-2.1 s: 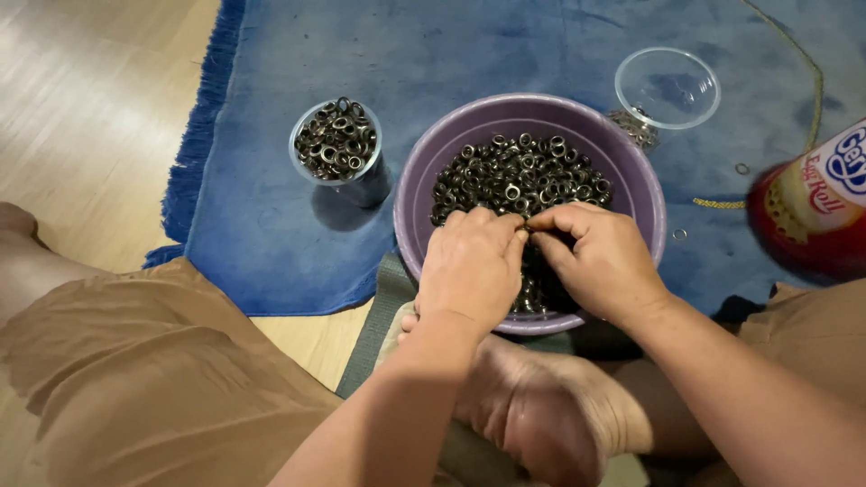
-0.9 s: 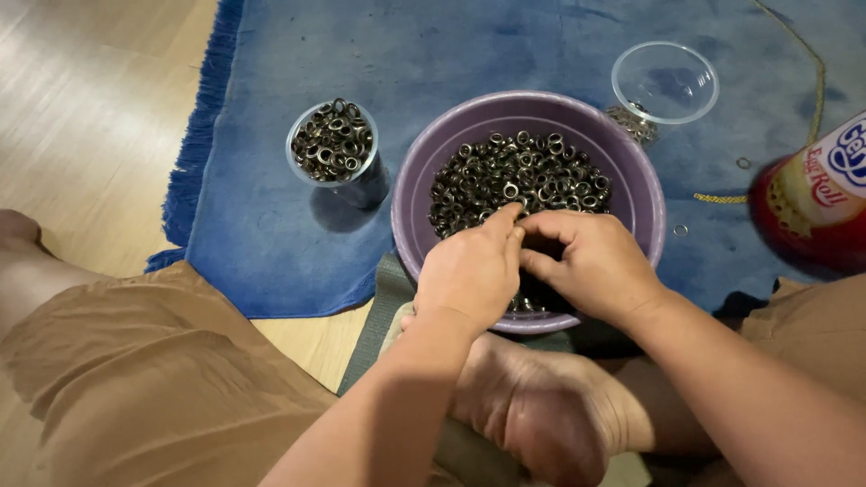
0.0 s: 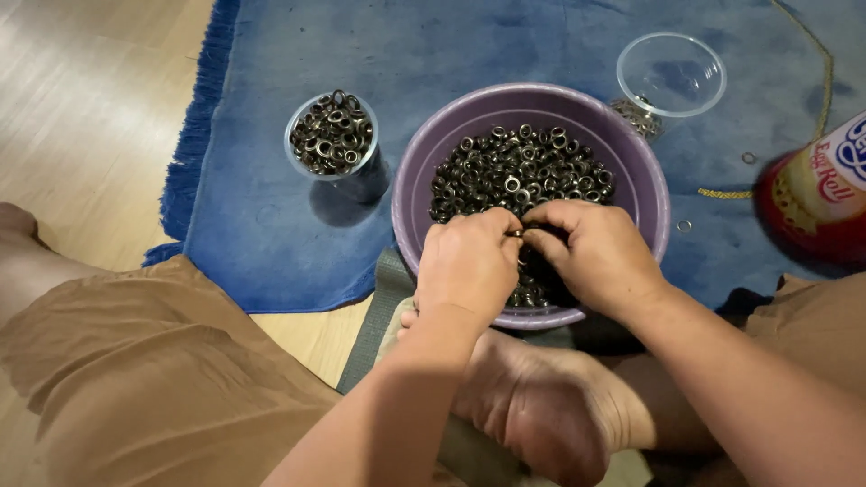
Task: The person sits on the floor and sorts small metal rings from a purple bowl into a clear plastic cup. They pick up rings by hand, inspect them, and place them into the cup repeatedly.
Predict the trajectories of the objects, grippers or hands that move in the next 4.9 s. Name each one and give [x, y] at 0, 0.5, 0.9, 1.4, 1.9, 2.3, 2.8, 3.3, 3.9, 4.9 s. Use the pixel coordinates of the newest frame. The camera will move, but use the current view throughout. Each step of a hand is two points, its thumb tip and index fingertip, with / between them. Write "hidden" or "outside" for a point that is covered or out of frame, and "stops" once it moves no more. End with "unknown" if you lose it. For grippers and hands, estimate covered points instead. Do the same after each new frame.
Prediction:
left hand: [508, 239]/[516, 233] [509, 243]/[491, 239] [510, 259]/[510, 261] [511, 260]/[496, 260] [513, 244]/[522, 233] [520, 238]/[514, 239] [515, 253]/[515, 253] [524, 249]/[517, 255] [515, 254]/[500, 243] [512, 231]/[514, 221]
right hand: [527, 236]/[520, 220] [522, 296]/[514, 260] [537, 237]/[529, 227] [539, 257]/[541, 228] [538, 240]/[521, 230] [539, 230]/[524, 219] [534, 253]/[523, 250] [534, 241]/[522, 233] [556, 219]/[565, 174] [529, 227]/[519, 211]

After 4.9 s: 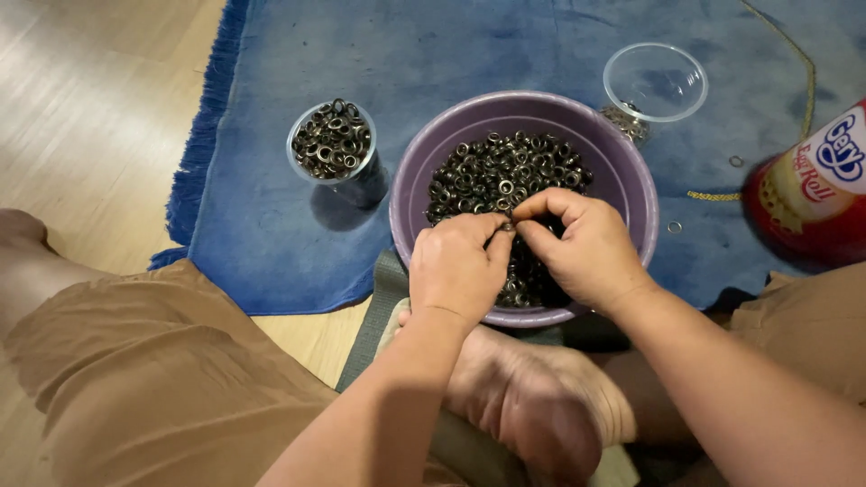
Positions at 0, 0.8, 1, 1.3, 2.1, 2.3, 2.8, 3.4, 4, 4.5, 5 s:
left hand: [506, 230]/[508, 221] [513, 235]/[506, 223] [505, 232]/[509, 220] [510, 238]/[509, 223] [506, 226]/[485, 226] [513, 219]/[516, 214] [513, 229]/[524, 211] [481, 225]/[460, 206] [509, 213]/[514, 215] [511, 201]/[517, 204] [519, 208]/[524, 237]
right hand: [522, 226]/[512, 211] [519, 226]/[512, 207] [520, 228]/[511, 208] [517, 228]/[507, 214] [523, 223]/[516, 206] [524, 228]/[503, 203] [543, 226]/[525, 215] [519, 248]/[516, 229] [523, 225]/[515, 213] [533, 211]/[518, 199] [527, 215]/[518, 209]

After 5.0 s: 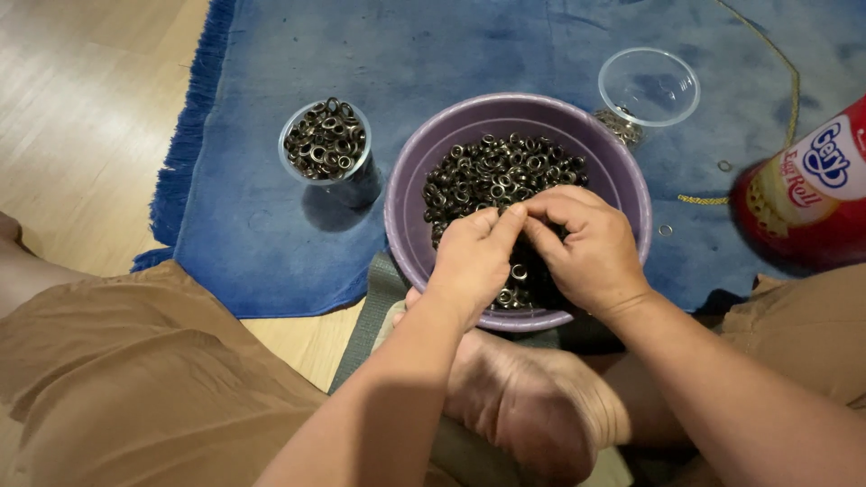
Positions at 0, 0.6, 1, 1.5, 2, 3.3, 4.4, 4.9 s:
left hand: [515, 211]/[520, 240] [513, 236]/[497, 220] [516, 220]/[517, 215] [509, 210]/[517, 213] [505, 206]/[512, 208] [458, 197]/[475, 207] [480, 191]/[467, 198] [483, 201]/[488, 211]
right hand: [523, 219]/[515, 212] [528, 239]/[526, 215] [532, 215]/[522, 204] [528, 211]/[523, 203] [533, 211]/[534, 183] [646, 96]/[641, 86] [628, 118]/[622, 116] [666, 94]/[647, 98]

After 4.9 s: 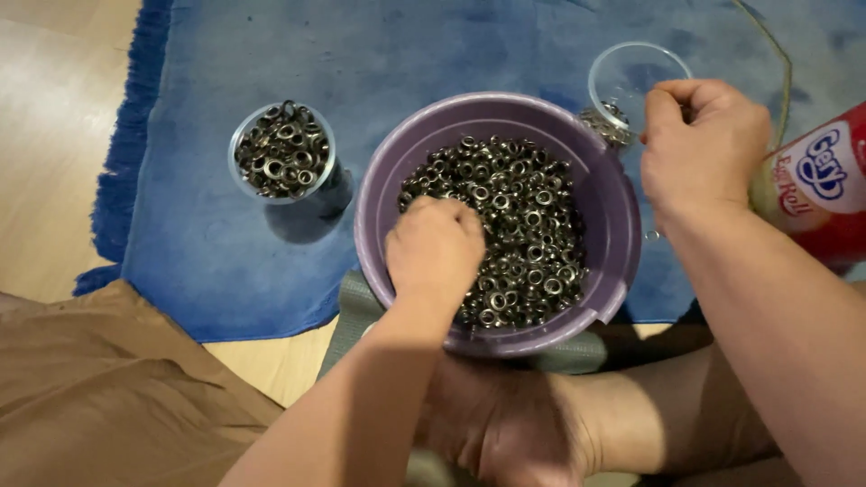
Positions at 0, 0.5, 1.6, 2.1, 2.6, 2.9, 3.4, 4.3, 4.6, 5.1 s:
small metal ring: hidden hidden [525, 221] [546, 206] [648, 133] hidden hidden hidden hidden hidden
small metal ring: hidden hidden hidden hidden hidden [507, 227] [506, 227] [645, 101] hidden hidden
left hand: [463, 213]/[468, 221] [486, 217]/[488, 215] [518, 229]/[519, 219] [513, 229]/[506, 211] [509, 230]/[508, 208] [504, 238]/[505, 207] [500, 241]/[497, 228] [499, 232]/[500, 224] [502, 235]/[506, 221] [515, 248]/[511, 239]
right hand: [661, 100]/[640, 104] [561, 197]/[549, 186] [544, 223]/[527, 210] [554, 207]/[548, 194] [670, 116]/[667, 92] [519, 233]/[507, 224] [513, 241]/[507, 232] [646, 117]/[638, 116] [641, 98]/[648, 86] [512, 225]/[513, 223]

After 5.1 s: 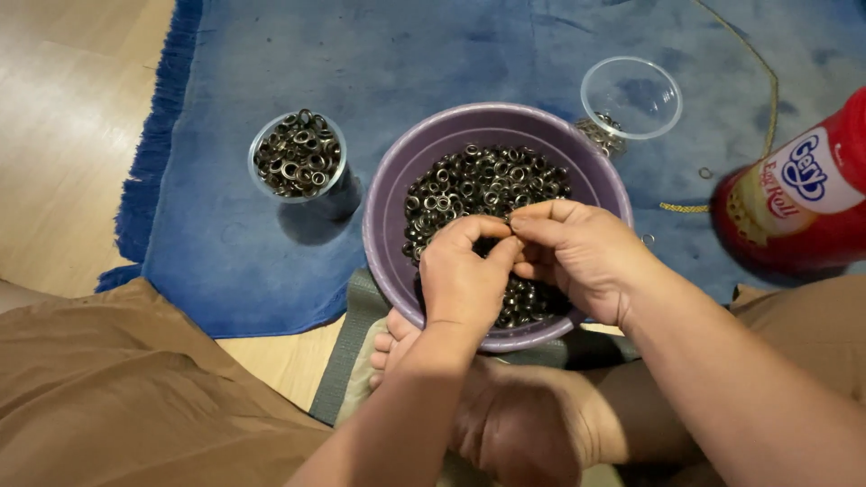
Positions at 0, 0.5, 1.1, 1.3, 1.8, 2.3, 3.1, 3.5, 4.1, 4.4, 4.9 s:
small metal ring: [510, 222] [558, 184] [511, 216] [504, 223] [499, 224] [630, 112] hidden hidden hidden hidden hidden
small metal ring: hidden hidden hidden hidden hidden hidden [472, 210] [488, 211] [489, 219] [489, 222] [558, 181]
left hand: [513, 243]/[509, 234] [496, 230]/[498, 216] [511, 226]/[505, 215] [495, 220]/[505, 217] [488, 221]/[496, 214] [480, 223]/[485, 218] [475, 215]/[467, 200] [486, 224]/[487, 201] [486, 232]/[486, 204] [485, 235]/[489, 206] [503, 255]/[487, 226]
right hand: [510, 222]/[511, 220] [559, 188]/[561, 174] [519, 223]/[508, 199] [508, 234]/[502, 215] [506, 232]/[499, 223] [635, 116]/[647, 95] [487, 231]/[475, 208] [508, 224]/[495, 205] [505, 226]/[496, 213] [497, 224]/[491, 214] [574, 178]/[571, 160]

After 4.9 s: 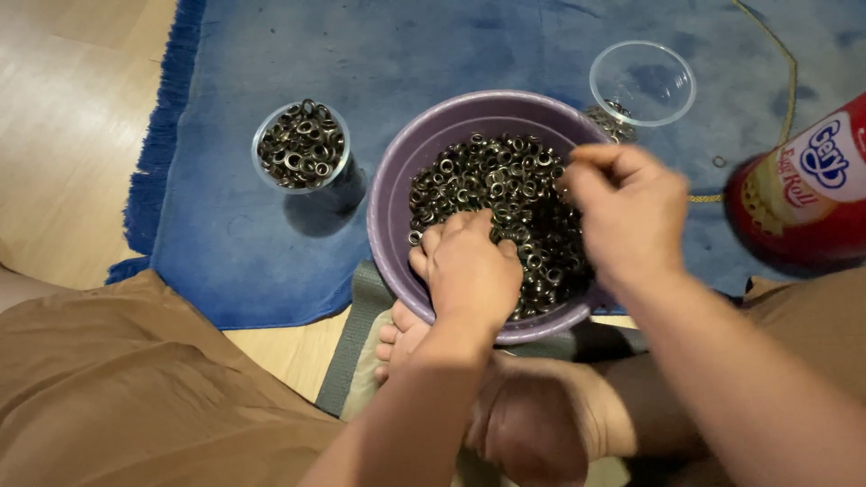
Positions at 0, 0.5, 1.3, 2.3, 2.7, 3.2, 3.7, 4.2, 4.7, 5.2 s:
small dark metal ring: hidden hidden hidden [508, 214] [519, 214] [640, 85] [635, 89] hidden hidden hidden
left hand: [508, 248]/[491, 219] [491, 216]/[498, 212] [500, 230]/[495, 225] [500, 221]/[496, 207] [511, 222]/[518, 206] [512, 221]/[510, 216] [508, 221]/[507, 220] [513, 248]/[515, 241] [508, 237]/[508, 231] [503, 237]/[505, 230]
right hand: [579, 169]/[577, 150] [506, 228]/[488, 204] [504, 181]/[496, 181] [519, 219]/[514, 215] [523, 220]/[520, 211] [652, 84]/[653, 74] [647, 85]/[641, 85] [610, 109]/[601, 107] [520, 244]/[513, 242] [532, 237]/[521, 229]

